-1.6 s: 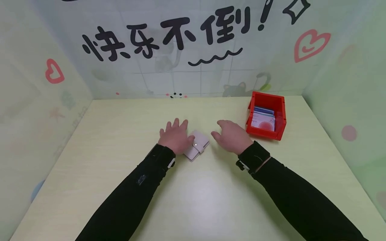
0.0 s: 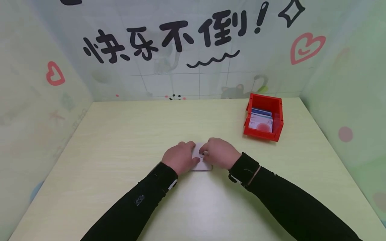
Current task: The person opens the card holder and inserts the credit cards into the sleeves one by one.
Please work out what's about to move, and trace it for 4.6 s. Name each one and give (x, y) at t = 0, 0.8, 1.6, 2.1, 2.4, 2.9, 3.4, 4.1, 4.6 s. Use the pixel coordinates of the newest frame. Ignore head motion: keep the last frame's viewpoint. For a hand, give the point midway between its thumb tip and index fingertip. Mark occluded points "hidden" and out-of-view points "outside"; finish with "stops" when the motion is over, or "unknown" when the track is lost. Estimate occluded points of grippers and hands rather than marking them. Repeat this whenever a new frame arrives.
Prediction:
pale pink card holder: (201, 157) (203, 159) (203, 159) (203, 159) (203, 159) (207, 158) (209, 159) (209, 159) (205, 157)
left hand: (193, 152) (199, 156) (199, 155) (198, 155) (198, 157) (205, 159) (210, 157) (210, 153) (201, 151)
right hand: (199, 155) (200, 156) (200, 155) (200, 155) (202, 155) (208, 152) (213, 152) stops

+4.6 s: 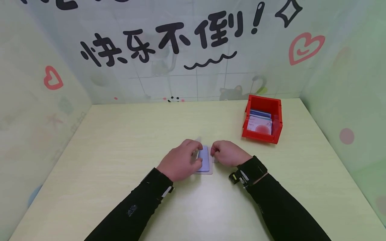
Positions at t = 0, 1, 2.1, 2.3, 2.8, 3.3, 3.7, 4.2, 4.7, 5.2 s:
pale pink card holder: (203, 160) (199, 152) stops
white card with red spots: (259, 126) (259, 126) (259, 126) (259, 126) (259, 126) (251, 125) (250, 125) (250, 125) (252, 122) (258, 115)
left hand: (197, 153) (179, 148) (184, 152) (185, 151) (187, 147) unknown
right hand: (211, 154) (217, 149) (219, 147) (224, 138) (249, 125) (250, 127) (253, 130) (253, 129) (252, 125) (255, 114)

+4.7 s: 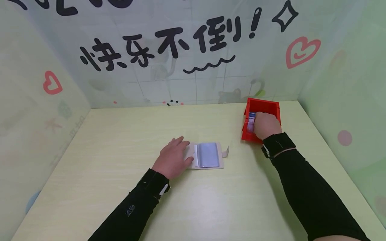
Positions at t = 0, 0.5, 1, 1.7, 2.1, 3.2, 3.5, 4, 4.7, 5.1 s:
white card with red spots: (251, 125) (257, 118) (234, 125) (207, 141) (206, 142) (194, 150) (193, 150) (194, 149) (193, 152) (195, 152)
left hand: (188, 149) (189, 147) (190, 141) (199, 140) (197, 138) (187, 142) stops
right hand: (251, 128) (254, 117) (236, 118) (210, 133) (209, 138) (212, 154) stops

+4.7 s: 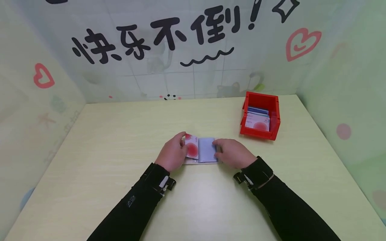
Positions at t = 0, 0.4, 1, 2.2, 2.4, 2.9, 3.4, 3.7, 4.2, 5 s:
white card with red spots: (191, 147) (192, 147) (193, 149) (195, 149) (195, 149) (194, 148) (192, 148) (197, 149) (202, 150) (205, 149)
left hand: (185, 138) (186, 138) (186, 141) (188, 142) (188, 142) (186, 141) (185, 141) (189, 143) (195, 147) (202, 154)

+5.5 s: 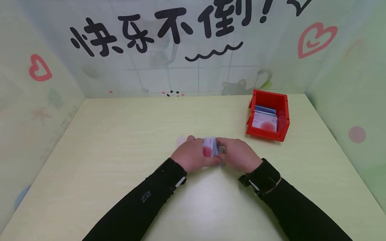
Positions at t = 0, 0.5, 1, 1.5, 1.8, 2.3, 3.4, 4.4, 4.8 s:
pale pink card holder: (209, 154) (209, 154) (207, 154) (205, 153) (206, 154) (202, 152) (200, 152) stops
white card with red spots: (208, 148) (207, 147) (205, 144) (204, 143) (204, 142) (197, 145) (191, 149) stops
white card with red spots: (265, 122) (265, 122) (265, 122) (265, 122) (265, 122) (265, 122) (265, 122) (256, 121) (256, 121)
left hand: (209, 154) (208, 153) (203, 148) (203, 144) (203, 143) (197, 138) (184, 143) stops
right hand: (212, 148) (210, 146) (209, 144) (208, 144) (208, 144) (207, 147) (227, 132) (258, 127) (258, 124)

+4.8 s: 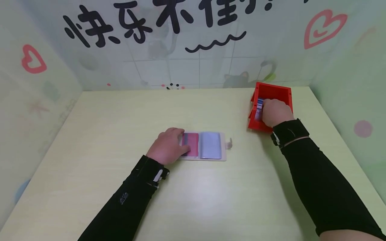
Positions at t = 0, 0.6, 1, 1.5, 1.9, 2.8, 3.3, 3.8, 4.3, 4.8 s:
white card with red spots: (259, 114) (263, 104) (211, 136) (200, 133) (204, 131) (206, 143) (204, 143) (199, 146) (195, 149) (194, 149)
left hand: (185, 138) (184, 136) (190, 131) (190, 131) (187, 134) (184, 139) stops
right hand: (260, 118) (255, 103) (205, 128) (199, 126) (206, 126) (206, 134) (204, 135) (200, 136) (196, 135) (194, 152)

